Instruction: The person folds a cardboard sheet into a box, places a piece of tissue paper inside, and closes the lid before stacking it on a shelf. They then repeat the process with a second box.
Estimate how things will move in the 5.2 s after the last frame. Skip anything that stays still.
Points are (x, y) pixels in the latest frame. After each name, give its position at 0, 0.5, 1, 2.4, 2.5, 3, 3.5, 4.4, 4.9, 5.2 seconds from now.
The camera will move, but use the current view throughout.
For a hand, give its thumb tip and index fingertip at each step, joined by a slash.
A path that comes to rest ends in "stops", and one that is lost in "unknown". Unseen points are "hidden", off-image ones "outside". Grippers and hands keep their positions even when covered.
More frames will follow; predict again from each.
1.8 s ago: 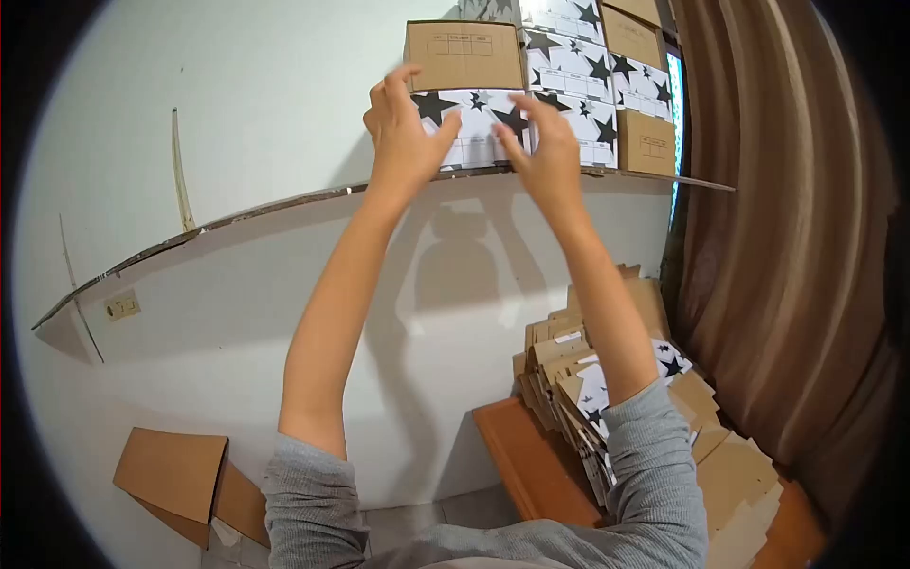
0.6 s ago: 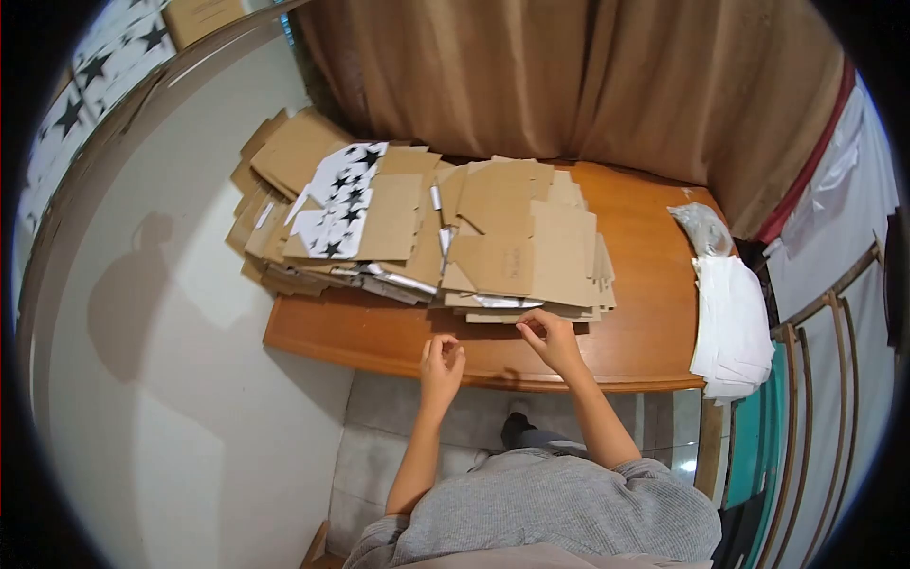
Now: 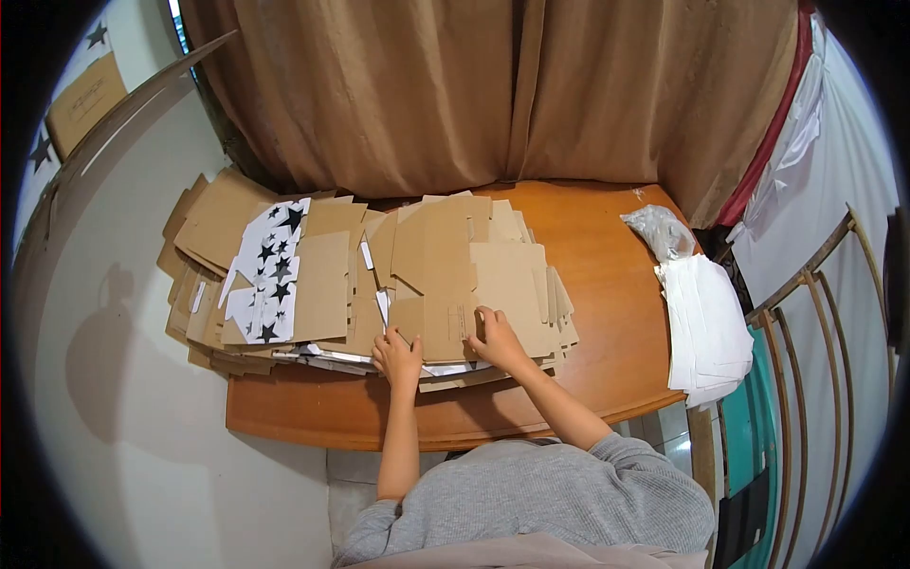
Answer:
brown cardboard folding box: (456, 282) (453, 281) (494, 303) (631, 269) (617, 284) (625, 281) (636, 289) (641, 291) stops
left hand: (417, 339)/(394, 328) (401, 324)/(398, 321) (441, 377)/(458, 357) (618, 338)/(606, 314) (610, 340)/(593, 319) (599, 331)/(583, 302) (606, 329)/(606, 310) (614, 336)/(612, 329) (618, 333)/(617, 309) (612, 334)/(609, 303)
right hand: (469, 336)/(481, 308) (470, 327)/(478, 321) (529, 352)/(535, 349) (660, 317)/(658, 311) (643, 322)/(639, 316) (653, 319)/(646, 319) (661, 334)/(665, 320) (665, 328)/(665, 322) (673, 350)/(669, 346) (678, 360)/(667, 352)

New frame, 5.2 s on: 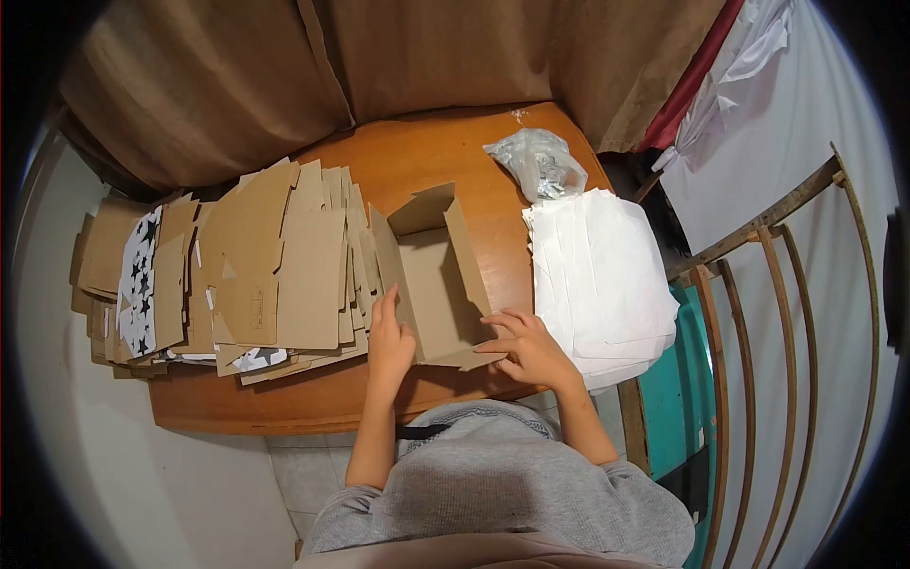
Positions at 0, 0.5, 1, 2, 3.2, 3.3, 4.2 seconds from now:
brown cardboard folding box: (432, 280) (444, 280) (441, 278) (448, 279) (451, 281) stops
left hand: (399, 327)/(394, 286) (457, 330)/(446, 286) (437, 299)/(442, 287) (430, 303)/(437, 291) (441, 274)/(407, 242) stops
right hand: (503, 364)/(483, 353) (507, 376)/(483, 358) (473, 326)/(476, 317) (459, 308)/(473, 303) (451, 234)/(432, 222) (458, 234)/(439, 225) (451, 251)/(441, 234)

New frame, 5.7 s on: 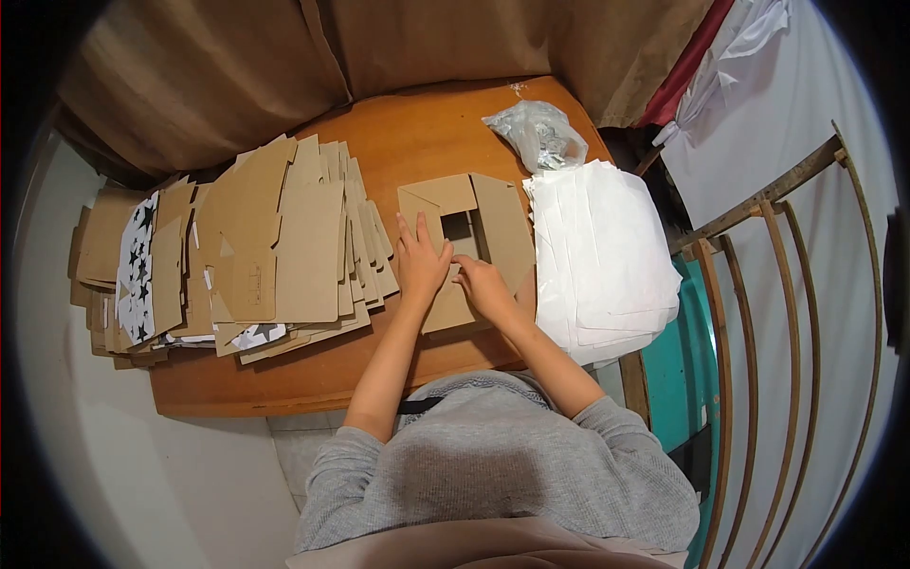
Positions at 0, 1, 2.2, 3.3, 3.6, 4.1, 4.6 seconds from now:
brown cardboard folding box: (458, 253) (447, 252) (449, 254) (453, 217) (453, 256) stops
left hand: (445, 244)/(418, 211) (447, 243)/(409, 208) (426, 235)/(399, 218) (334, 230)/(344, 215) (393, 263)/(377, 242) (393, 268)/(373, 244) (388, 267)/(372, 251)
right hand: (455, 277)/(454, 263) (465, 279)/(457, 245) (481, 272)/(495, 242) (484, 285)/(462, 266) (481, 333)/(467, 322) (526, 225)/(519, 220) (524, 251)/(533, 228)

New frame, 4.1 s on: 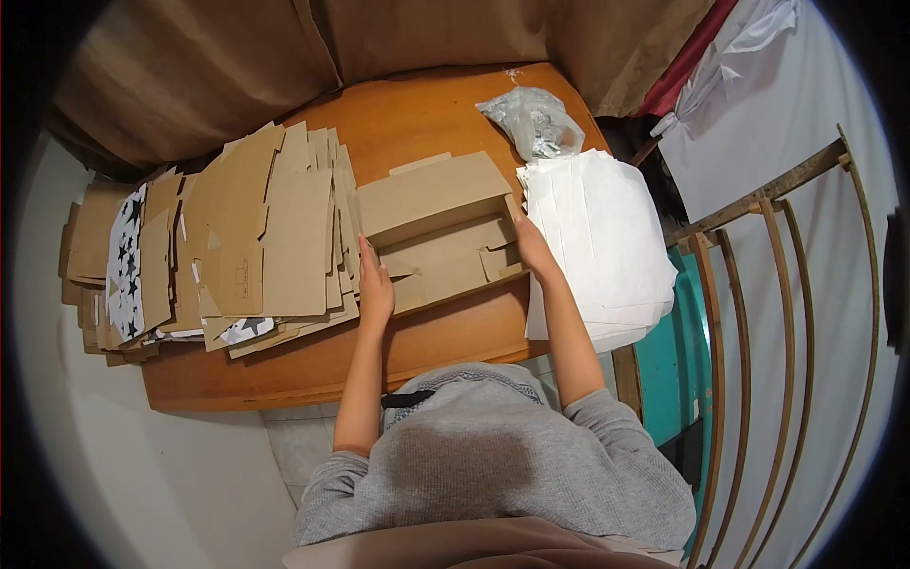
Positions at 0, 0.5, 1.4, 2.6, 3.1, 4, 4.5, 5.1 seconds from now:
white tissue paper sheet: (599, 246) (599, 246) (599, 246) (620, 246) (611, 241) (620, 238) (619, 266) (461, 231)
left hand: (382, 260)/(361, 234) (377, 259)/(361, 242) (401, 266)/(366, 237) (599, 280)/(599, 260) (578, 287)/(582, 273) (600, 257)/(606, 269) (608, 279)/(583, 249) (396, 236)/(386, 233)
right hand: (520, 215)/(513, 209) (518, 242)/(527, 218) (509, 248)/(533, 220) (605, 294)/(628, 265) (603, 290)/(611, 265) (660, 258)/(633, 249) (661, 272)/(647, 255) (511, 197)/(540, 153)

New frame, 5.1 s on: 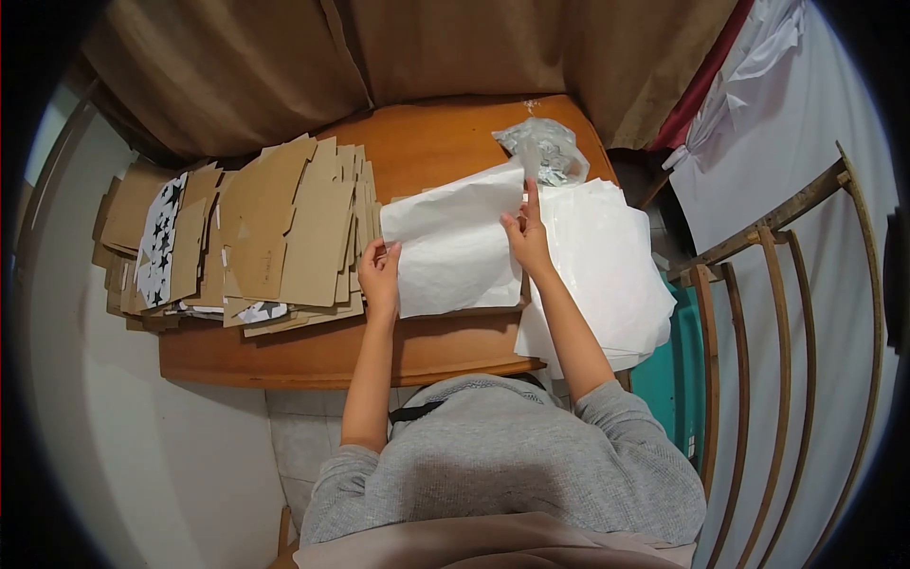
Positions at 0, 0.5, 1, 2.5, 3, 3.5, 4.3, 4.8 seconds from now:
left hand: (398, 243)/(391, 240) (409, 256)/(392, 235) (414, 266)/(404, 234) (433, 294)/(432, 267) (436, 288)/(424, 258) (435, 303)/(429, 266) (440, 290)/(444, 262) (452, 257)/(450, 222)
right hand: (501, 217)/(531, 178) (490, 253)/(504, 215) (494, 265)/(502, 229) (486, 283)/(489, 264) (496, 285)/(496, 271) (490, 290)/(494, 275) (468, 258)/(468, 229) (470, 263)/(478, 230)

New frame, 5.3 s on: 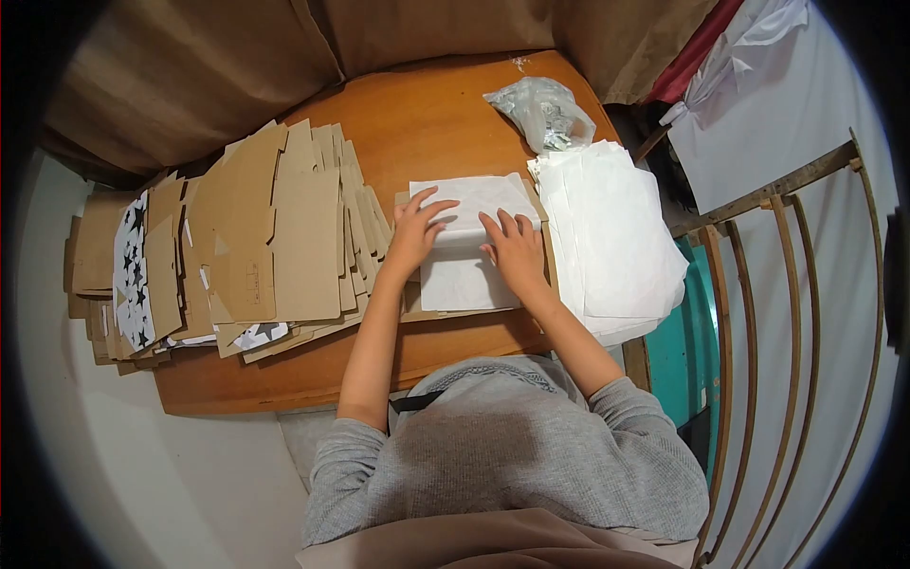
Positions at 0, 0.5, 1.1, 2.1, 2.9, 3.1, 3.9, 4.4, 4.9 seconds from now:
left hand: (442, 229)/(454, 204) (428, 223)/(438, 201) (453, 235)/(457, 214) (451, 279)/(451, 260) (434, 275)/(438, 263) (434, 276)/(440, 270) (464, 239)/(462, 221) (456, 242)/(460, 226) (483, 217)/(475, 194)
right hand: (485, 250)/(484, 214) (483, 244)/(486, 215) (484, 229)/(482, 213) (507, 267)/(504, 247) (488, 293)/(477, 266) (492, 293)/(486, 267) (492, 236)/(485, 219) (499, 234)/(490, 225) (548, 165)/(545, 160)

